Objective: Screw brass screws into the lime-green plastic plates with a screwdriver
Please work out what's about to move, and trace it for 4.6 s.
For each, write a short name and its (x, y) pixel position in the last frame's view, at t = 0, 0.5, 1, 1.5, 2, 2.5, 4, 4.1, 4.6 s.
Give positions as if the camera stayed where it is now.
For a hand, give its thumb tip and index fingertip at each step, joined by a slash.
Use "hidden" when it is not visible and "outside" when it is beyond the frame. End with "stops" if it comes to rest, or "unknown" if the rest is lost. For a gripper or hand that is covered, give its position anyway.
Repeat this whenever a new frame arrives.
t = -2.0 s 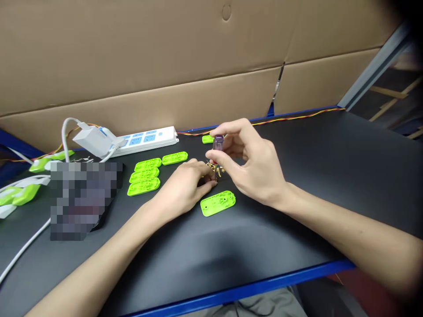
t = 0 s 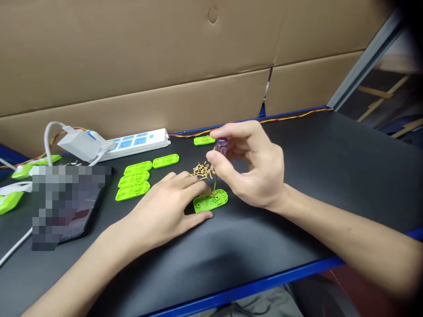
purple and red screwdriver: (219, 158) (218, 159) (217, 160) (217, 162) (209, 161) (213, 164) (232, 145) (230, 146) (224, 147)
lime-green plastic plate: (211, 201) (211, 200) (212, 200) (212, 199) (213, 199) (213, 199) (198, 186) (201, 200) (205, 208)
left hand: (211, 212)/(209, 196) (213, 211)/(206, 202) (215, 212)/(209, 202) (214, 211)/(206, 205) (213, 210)/(209, 202) (214, 208)/(211, 201) (197, 194)/(196, 188) (200, 208)/(198, 200) (199, 201)/(196, 197)
right hand: (211, 159)/(211, 141) (210, 159)/(211, 141) (211, 164)/(210, 142) (215, 157)/(203, 141) (203, 166)/(195, 140) (202, 165)/(204, 144) (231, 143)/(231, 130) (228, 145)/(227, 133) (219, 152)/(218, 138)

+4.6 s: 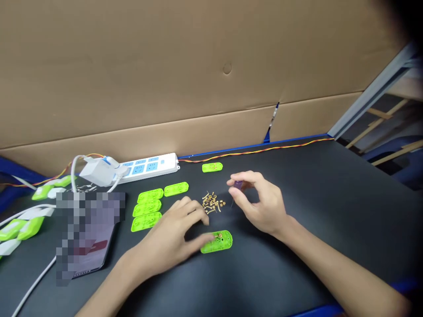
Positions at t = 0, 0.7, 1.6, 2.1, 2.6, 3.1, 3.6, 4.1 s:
purple and red screwdriver: (237, 188) (235, 189) (231, 189) (230, 190) (233, 200) (224, 208) (224, 204) (235, 192)
left hand: (210, 235)/(207, 228) (211, 210)/(207, 211) (205, 225)/(204, 226) (202, 225)/(204, 225) (205, 223)/(206, 226) (205, 224)/(207, 226) stops
right hand: (232, 191)/(231, 181) (232, 192)/(228, 180) (231, 193)/(235, 180) (231, 192)/(234, 180) (235, 204)/(243, 189) (228, 212)/(231, 199) (227, 208)/(226, 195) (238, 194)/(244, 181)

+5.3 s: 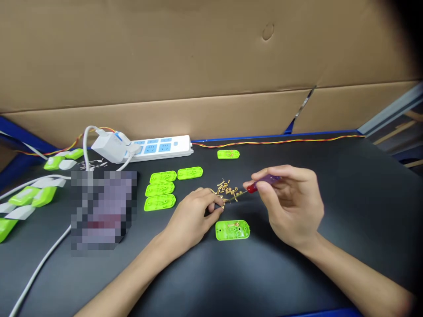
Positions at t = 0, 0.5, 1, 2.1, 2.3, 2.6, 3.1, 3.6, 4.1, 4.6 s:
purple and red screwdriver: (255, 187) (251, 191) (251, 191) (242, 193) (236, 192) (230, 198) (237, 192) (237, 189) (240, 191) (246, 190)
left hand: (220, 208)/(223, 209) (221, 209)/(224, 209) (222, 208)/(224, 209) (222, 208)/(223, 212) (222, 207)/(222, 212) (222, 208)/(223, 211) (222, 208)/(222, 211) (222, 207)/(221, 212) (211, 196)/(214, 196) (214, 200)/(217, 202)
right hand: (257, 189)/(270, 172) (252, 194)/(263, 177) (252, 193)/(262, 177) (246, 201)/(244, 183) (241, 201)/(230, 177) (231, 203)/(222, 187) (240, 195)/(229, 170) (235, 198)/(231, 168) (233, 197)/(233, 182) (239, 195)/(240, 178)

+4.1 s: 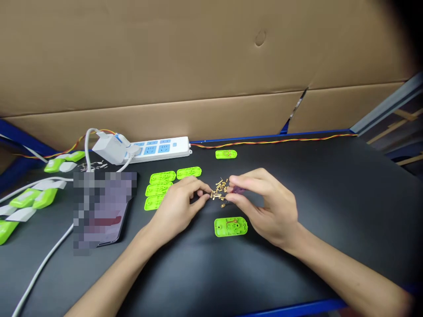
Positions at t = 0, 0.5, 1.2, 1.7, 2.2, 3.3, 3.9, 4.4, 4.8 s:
left hand: (209, 195)/(212, 196) (212, 200)/(215, 201) (227, 207)/(227, 206) (229, 208)/(226, 208) (229, 208)/(226, 210) (230, 208)/(227, 210) (229, 208)/(226, 209) (206, 187)/(209, 186) (208, 192)/(208, 190)
right hand: (229, 197)/(229, 182) (234, 194)/(235, 178) (235, 193)/(235, 177) (234, 196)/(234, 179) stops

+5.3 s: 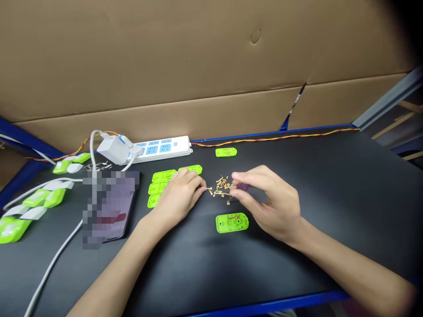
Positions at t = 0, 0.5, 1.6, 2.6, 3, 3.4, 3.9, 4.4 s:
left hand: (206, 187)/(204, 189) (211, 190)/(210, 190) (206, 204)/(215, 207) (214, 206)/(213, 205) (223, 203)/(219, 204) (223, 202)/(220, 202) (226, 202)/(223, 202) (228, 205)/(223, 205)
right hand: (234, 192)/(230, 179) (234, 192)/(231, 179) (235, 191)/(231, 177) (235, 191)/(231, 178) (235, 190)/(232, 177) (235, 190)/(233, 177) (235, 191)/(233, 177) (243, 191)/(232, 168)

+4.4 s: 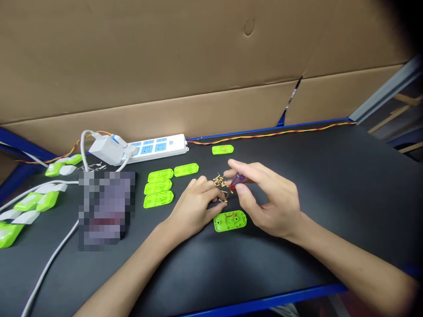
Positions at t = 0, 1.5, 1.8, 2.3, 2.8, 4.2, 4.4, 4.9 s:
right hand: (240, 187)/(228, 164) (229, 189)/(217, 170) (225, 190)/(218, 173) (232, 186)/(220, 161) (227, 188)/(219, 171) (230, 185)/(223, 168) (229, 185)/(222, 169) (227, 191)/(218, 177)

